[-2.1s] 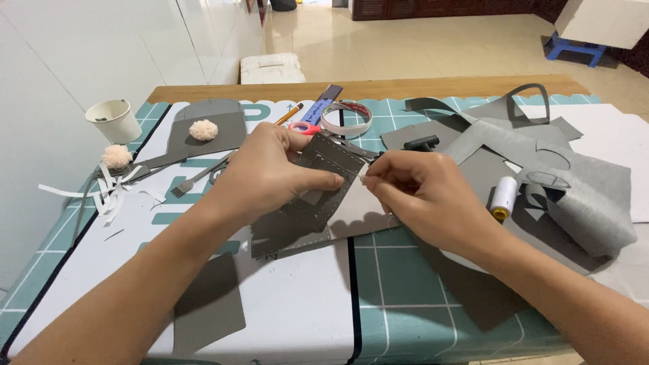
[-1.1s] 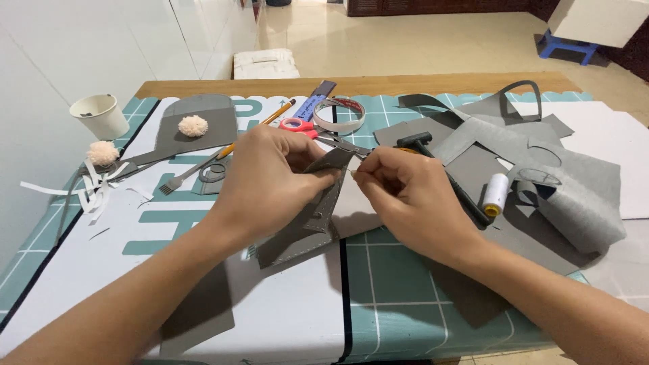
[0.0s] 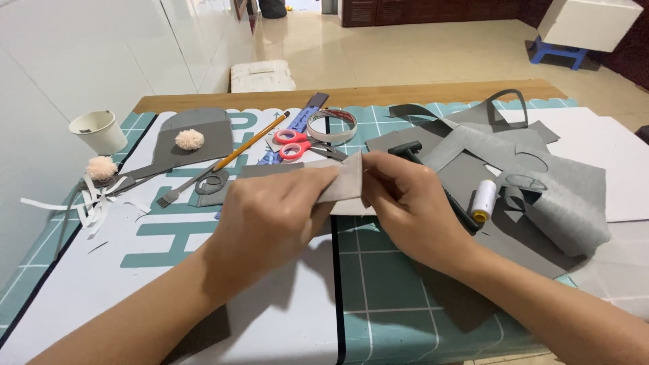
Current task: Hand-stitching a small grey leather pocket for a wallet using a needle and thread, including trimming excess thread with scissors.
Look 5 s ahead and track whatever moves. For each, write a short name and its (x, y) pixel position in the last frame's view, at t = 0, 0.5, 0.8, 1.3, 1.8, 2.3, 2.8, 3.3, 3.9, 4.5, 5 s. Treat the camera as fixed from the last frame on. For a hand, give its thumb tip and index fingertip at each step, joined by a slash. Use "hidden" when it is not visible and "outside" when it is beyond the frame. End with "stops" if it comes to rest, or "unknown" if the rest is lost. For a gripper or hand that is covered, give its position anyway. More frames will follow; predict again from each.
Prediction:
small grey leather pocket: (343, 182) (320, 177) (318, 180) (299, 178) (312, 185) (314, 186) (313, 184) (314, 183) (313, 184) (324, 190) (331, 188)
left hand: (335, 190)/(333, 175) (331, 176)/(310, 201) (332, 174)/(315, 198) (310, 168)/(292, 186) (340, 178)/(330, 165) (340, 180)/(332, 163) (338, 178)/(330, 163) (339, 178)/(329, 162) (336, 177)/(330, 164) (334, 181)/(340, 175) (333, 186)/(346, 179)
right hand: (363, 180)/(347, 185) (359, 183)/(343, 192) (355, 181)/(342, 192) (361, 190)/(344, 202) (352, 187)/(339, 187) (356, 185)/(339, 184) (357, 187)/(340, 185) (357, 186)/(341, 181) (358, 184)/(341, 180) (358, 185)/(343, 186) (353, 180)/(339, 185)

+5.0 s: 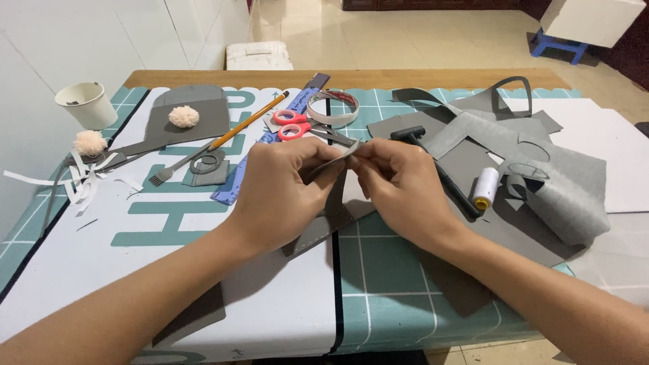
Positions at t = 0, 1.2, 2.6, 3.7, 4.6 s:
small grey leather pocket: (335, 167) (365, 196) (376, 196) (344, 147) (343, 153)
sewing needle with white thread: hidden (372, 173) (394, 178) (328, 125) (330, 129)
large stitched grey leather wallet panel: (327, 208) (307, 214) (300, 236) (288, 219) (288, 219)
left hand: (338, 164)/(351, 157) (348, 160)/(356, 162) (352, 170)/(359, 169) (324, 128)/(309, 144) (327, 133)/(314, 146)
right hand: (357, 161)/(343, 165) (378, 159)/(368, 168) (380, 171)/(369, 159) (357, 166)/(361, 176) (367, 184)/(355, 188)

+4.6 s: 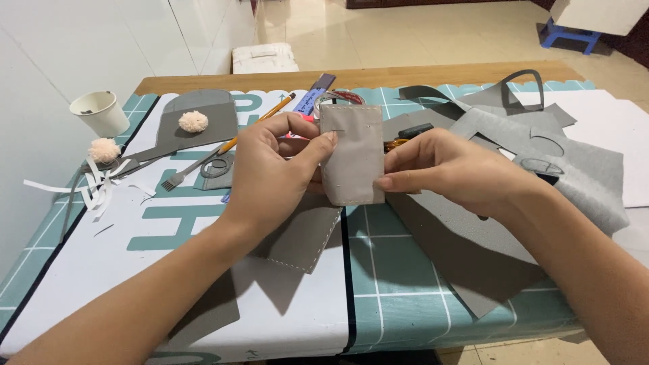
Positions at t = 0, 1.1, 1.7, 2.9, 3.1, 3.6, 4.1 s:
small grey leather pocket: (353, 154) (359, 155) (369, 179) (340, 148) (338, 147) (346, 152) (354, 159)
sewing needle with white thread: (340, 131) (346, 131) (352, 154) (363, 202) (355, 181) (367, 131) (357, 142)
left hand: (337, 135)/(324, 148) (343, 142)/(340, 144) (351, 157)/(358, 157) (325, 142)/(327, 138) (330, 139)/(324, 134) (332, 145)/(330, 141) (340, 150)/(334, 146)
right hand: (378, 185)/(366, 189) (371, 187)/(375, 195) (359, 151)/(356, 144) (365, 209)/(378, 222) (372, 186)/(354, 198) (378, 136)/(370, 146) (366, 150)/(365, 171)

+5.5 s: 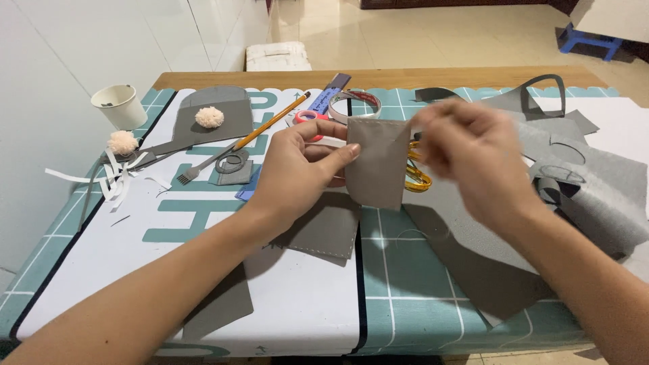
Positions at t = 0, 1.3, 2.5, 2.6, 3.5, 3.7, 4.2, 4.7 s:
small grey leather pocket: (376, 163) (370, 179) (348, 175) (349, 175) (359, 178) (363, 173) (362, 162) (361, 166)
sewing needle with white thread: (411, 122) hidden (373, 156) (374, 157) (380, 157) (379, 155) (377, 152) (373, 138)
left hand: (357, 148)/(354, 140) (380, 149)/(393, 146) (361, 152)/(363, 142) (361, 152)/(360, 146) (364, 169)/(371, 159) (371, 167)/(378, 160) (364, 159)/(361, 145) (359, 164)/(369, 146)
right hand: (423, 118)/(415, 130) (393, 149)/(388, 162) (381, 165)/(371, 184) (383, 166)/(373, 181) (383, 161)/(378, 180) (380, 156)/(391, 187) (377, 160)/(389, 190) (380, 150)/(382, 176)

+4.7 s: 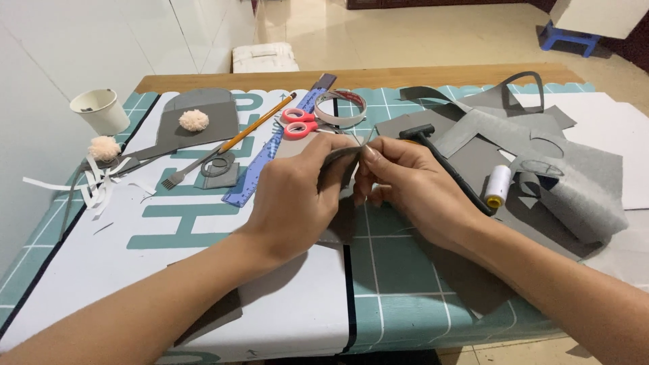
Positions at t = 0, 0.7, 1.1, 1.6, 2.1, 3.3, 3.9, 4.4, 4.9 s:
small grey leather pocket: (345, 167) (366, 176) (363, 177) (337, 162) (334, 162) (338, 160) (373, 176) (373, 189) (370, 178)
sewing needle with white thread: (356, 139) (367, 150) (454, 93) (479, 90) (457, 79) (380, 128) (384, 129) (380, 132) (384, 127)
large stitched grey leather wallet panel: (309, 195) (309, 195) (309, 195) (309, 195) (309, 195) (309, 195) (347, 225) (364, 234) (377, 217)
left hand: (343, 165)/(352, 148) (351, 176)/(364, 174) (361, 186)/(371, 179) (341, 164)/(354, 159) (344, 157)/(352, 146) (344, 148)/(345, 127) (371, 172)/(341, 138) (385, 185)/(342, 207) (383, 200)/(378, 175)
right hand: (364, 151)/(366, 177) (375, 157)/(382, 165) (457, 86)/(453, 101) (480, 104)/(487, 101) (458, 83)/(456, 79) (393, 131)/(377, 133) (395, 125)/(389, 134) (389, 136)/(382, 145) (396, 128)/(387, 137)

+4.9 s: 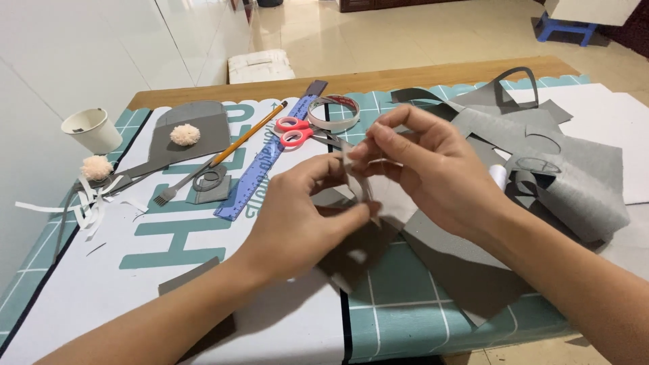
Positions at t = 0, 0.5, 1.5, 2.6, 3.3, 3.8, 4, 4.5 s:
small grey leather pocket: (358, 185) (354, 169) (353, 174) (357, 176) (349, 173) (350, 172) (348, 172) (342, 177)
sewing needle with white thread: (369, 132) (354, 154) (350, 161) (348, 164) hidden hidden hidden hidden
large stitched grey leather wallet panel: (365, 225) (354, 202) stops
left hand: (373, 206)/(367, 181) (345, 169)/(345, 164) (346, 171)/(335, 172) (347, 194)/(353, 175) (341, 175)/(348, 164) (335, 168)/(347, 154) (334, 167)/(348, 156) (338, 170)/(342, 160)
right hand: (381, 133)/(372, 142) (366, 161)/(370, 178) (365, 169)/(363, 182) (361, 164)/(360, 177) (362, 167)/(357, 181) (367, 169)/(350, 160) (368, 176)/(351, 170) (369, 156)/(359, 186)

